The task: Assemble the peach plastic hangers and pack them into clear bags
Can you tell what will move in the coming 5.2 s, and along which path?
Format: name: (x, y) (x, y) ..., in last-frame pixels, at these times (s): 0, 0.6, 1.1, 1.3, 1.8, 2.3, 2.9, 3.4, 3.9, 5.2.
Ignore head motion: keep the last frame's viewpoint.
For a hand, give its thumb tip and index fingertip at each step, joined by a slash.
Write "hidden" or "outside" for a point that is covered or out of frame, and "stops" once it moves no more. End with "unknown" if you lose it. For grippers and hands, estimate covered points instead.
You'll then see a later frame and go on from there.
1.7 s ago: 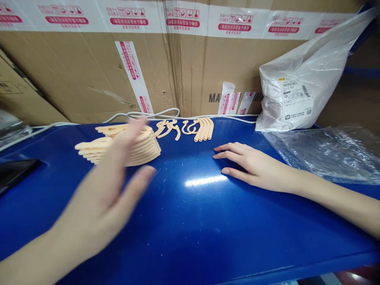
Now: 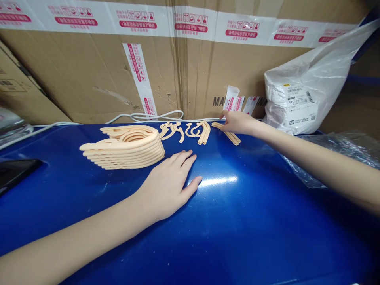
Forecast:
peach long curved hanger arm: (229, 133) (216, 187) (213, 196) (213, 196) (213, 190) stops
peach long curved hanger arm: (226, 134) (215, 181) (210, 189) (209, 189) (208, 184) stops
peach hanger hook: (189, 131) (189, 131) (189, 131) (189, 133) (188, 128) (182, 166) (182, 163) (186, 166) stops
peach short hanger end clip: (164, 130) (164, 130) (164, 130) (164, 130) (164, 130) (164, 130) (164, 130) (164, 130) (179, 139) (178, 138)
peach short hanger end clip: (171, 131) (171, 131) (171, 131) (171, 131) (171, 131) (171, 131) (171, 131) (171, 133) (185, 139) (183, 139)
peach short hanger end clip: (180, 133) (180, 133) (180, 133) (180, 133) (180, 133) (180, 133) (180, 133) (182, 136) (190, 140) (189, 138)
left hand: (200, 176)/(196, 156) (208, 195)/(211, 188) (194, 198)/(191, 194) (193, 202)/(184, 193) (187, 192)/(181, 192) (188, 196)/(172, 194) (196, 201)/(172, 198) (198, 192)/(176, 195) (188, 188)/(171, 199) (186, 181)/(173, 199)
right hand: (221, 129)/(220, 121) (218, 189)/(219, 182) (198, 142)/(198, 142) (188, 136)/(190, 133) (192, 132)/(192, 131) (193, 172)/(193, 173) (184, 174)/(191, 173) (176, 132)/(168, 131) (180, 137)/(176, 140) (182, 128)/(180, 130)

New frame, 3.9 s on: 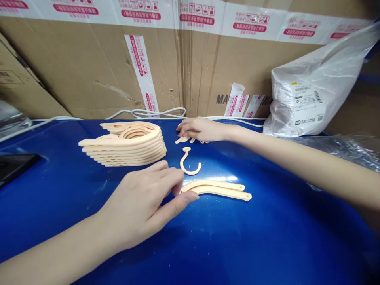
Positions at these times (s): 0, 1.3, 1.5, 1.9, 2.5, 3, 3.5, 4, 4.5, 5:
peach short hanger end clip: (181, 137) (181, 137) (181, 134) (188, 130) (223, 159) (221, 161) (221, 158) (222, 158) (222, 158) (225, 159)
peach short hanger end clip: (187, 137) (186, 137) (187, 136) (193, 136) (230, 163) (225, 165) (221, 164) (222, 162) (222, 160) (225, 162)
left hand: (194, 190)/(175, 201) (192, 183)/(176, 201) (193, 183)/(178, 202) (194, 182)/(180, 202) (195, 181)/(182, 201) (196, 183)/(181, 202) (194, 181)/(180, 201) (194, 180)/(182, 201) (195, 180)/(182, 199) (187, 173)/(194, 167)
right hand: (183, 134)/(179, 138) (185, 125)/(182, 128) (187, 126)/(182, 126) (205, 128)/(203, 126) (239, 153)/(231, 148) (234, 160)/(233, 160) (233, 159)/(235, 162) (232, 157)/(225, 156) (232, 155)/(224, 155) (237, 152)/(228, 147)

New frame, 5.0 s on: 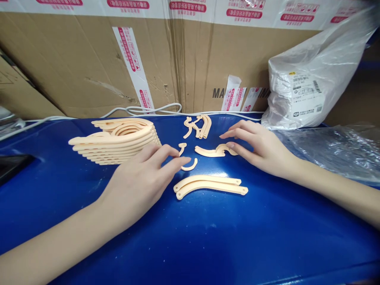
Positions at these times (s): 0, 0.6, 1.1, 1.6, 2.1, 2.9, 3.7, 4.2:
peach long curved hanger arm: (212, 185) (212, 185) (212, 185) (212, 185) (214, 186) (172, 183) (161, 174) (173, 168)
peach hanger hook: (185, 161) (183, 158) (220, 200) (217, 193) (226, 140) (223, 141) (216, 143) (220, 142)
left hand: (176, 167)/(185, 162) (177, 163)/(179, 164) (213, 226)/(216, 222) (203, 213)/(203, 212) (192, 194)/(182, 195) (179, 139)/(188, 152) (190, 173)/(180, 182) (193, 168)/(183, 178)
right hand: (230, 145)/(221, 140) (232, 145)/(223, 141) (219, 178)/(222, 183) (227, 184)/(222, 187) (227, 151)/(228, 156) (221, 153)/(222, 146) (215, 151)/(216, 152) (218, 151)/(215, 141)

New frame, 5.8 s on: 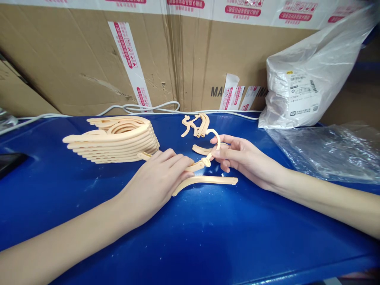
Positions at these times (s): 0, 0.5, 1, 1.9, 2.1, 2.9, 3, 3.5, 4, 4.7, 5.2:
peach long curved hanger arm: (172, 166) (169, 167) (169, 168) (167, 170) (167, 170) (162, 184) (161, 187) (157, 192) (156, 196) (155, 203) (148, 215)
peach long curved hanger arm: (205, 180) (205, 180) (205, 180) (205, 180) (205, 180) (210, 178) (214, 173) (219, 169) (218, 173) (222, 174) (219, 180)
peach hanger hook: (215, 144) (215, 146) (214, 144) (213, 145) (214, 143) (185, 137) (183, 140) (187, 144) (188, 149) (190, 153) (185, 155)
left hand: (194, 172)/(190, 172) (195, 173)/(186, 178) (195, 174)/(185, 176) (197, 173)/(185, 177) (195, 173)/(186, 176) (194, 161)/(189, 171) (194, 164)/(192, 171) (191, 166)/(192, 166) (192, 164)/(197, 170) (193, 165)/(194, 171) (193, 172)/(192, 174)
right hand: (210, 154)/(210, 144) (210, 156)/(206, 137) (210, 155)/(205, 130) (209, 153)/(203, 131) (208, 153)/(205, 128) (213, 180)/(203, 181) (220, 172)/(208, 175) (210, 173)/(211, 171) (206, 180)/(209, 171) (208, 180)/(213, 174) (205, 186)/(206, 175)

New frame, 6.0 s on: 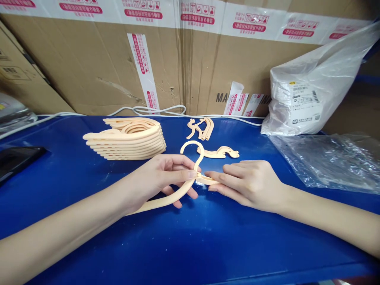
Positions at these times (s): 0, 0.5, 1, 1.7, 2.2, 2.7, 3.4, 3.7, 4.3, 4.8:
peach long curved hanger arm: (161, 202) (166, 199) (160, 186) (167, 187) (167, 186) (196, 189) (227, 172) (230, 169) (232, 166) (232, 165)
peach long curved hanger arm: (224, 181) (224, 183) (227, 176) (227, 176) (220, 167) (231, 146) (234, 143) (232, 142) (232, 146) (231, 147)
peach hanger hook: (196, 152) (196, 151) (207, 156) (218, 168) (212, 161) (222, 148) (232, 151) stops
peach short hanger end clip: (218, 153) (218, 153) (218, 153) (218, 153) (218, 153) (218, 153) (218, 153) (219, 152) (198, 159) (199, 162)
peach short hanger end clip: (218, 155) (218, 155) (218, 155) (218, 155) (218, 155) (218, 155) (218, 155) (219, 154) (198, 164) (199, 166)
left hand: (202, 173)/(200, 176) (204, 177)/(199, 179) (199, 181)/(202, 176) (207, 200)/(209, 185) (208, 191)/(209, 184) (209, 193)/(196, 189) (211, 182)/(215, 155) (210, 182)/(211, 154) (199, 176)/(192, 157) (199, 171)/(201, 165)
right hand: (213, 187)/(211, 177) (214, 188)/(213, 181) (212, 186)/(223, 174) (218, 199)/(217, 151) (223, 172)/(217, 159) (224, 157)/(230, 162) (241, 143)/(236, 142) (245, 144)/(234, 142) (238, 145)/(229, 145) (223, 167)/(225, 167)

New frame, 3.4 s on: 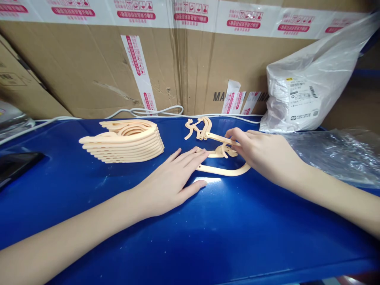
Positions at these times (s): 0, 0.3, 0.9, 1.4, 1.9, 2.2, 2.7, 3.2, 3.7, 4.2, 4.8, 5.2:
peach long curved hanger arm: (224, 172) (227, 168) (229, 165) (228, 165) (226, 170) (227, 167) (227, 172) (228, 172) (226, 174) (226, 176) (220, 177) (218, 186)
peach long curved hanger arm: (230, 142) (228, 141) (229, 145) (227, 146) (228, 141) (228, 137) (226, 136) (226, 141) (225, 146) (225, 144) (224, 125) (216, 140)
peach hanger hook: (229, 150) (228, 149) (229, 151) (228, 150) (227, 148) (226, 146) (226, 147) (225, 150) (223, 153) (224, 153) (220, 137) (215, 148)
peach short hanger end clip: (216, 153) (214, 152) (192, 160) (194, 163) (188, 163) (193, 166) (195, 167) (194, 165) (194, 165) (194, 165) (189, 162) (185, 160)
peach short hanger end clip: (216, 155) (214, 154) (192, 165) (194, 167) (187, 174) (194, 170) (196, 175) hidden hidden hidden hidden hidden
left hand: (207, 183)/(211, 155) (207, 183)/(207, 154) (194, 177)/(188, 158) (194, 172)/(197, 166) (179, 161)/(191, 158) (198, 172)/(192, 171) (205, 181)/(193, 181) (198, 176)/(184, 181) (200, 177)/(183, 179) (204, 183)/(193, 182) (195, 179)/(183, 193) (190, 198)/(184, 203)
right hand: (237, 142)/(232, 141) (242, 143)/(231, 141) (235, 143)/(226, 144) (219, 167)/(222, 167) (218, 175)/(215, 168) (218, 174)/(214, 166) (215, 176)/(210, 168) (216, 176)/(208, 170) (214, 179)/(206, 172) (214, 181)/(209, 175) (227, 144)/(220, 143) (227, 148)/(217, 152)

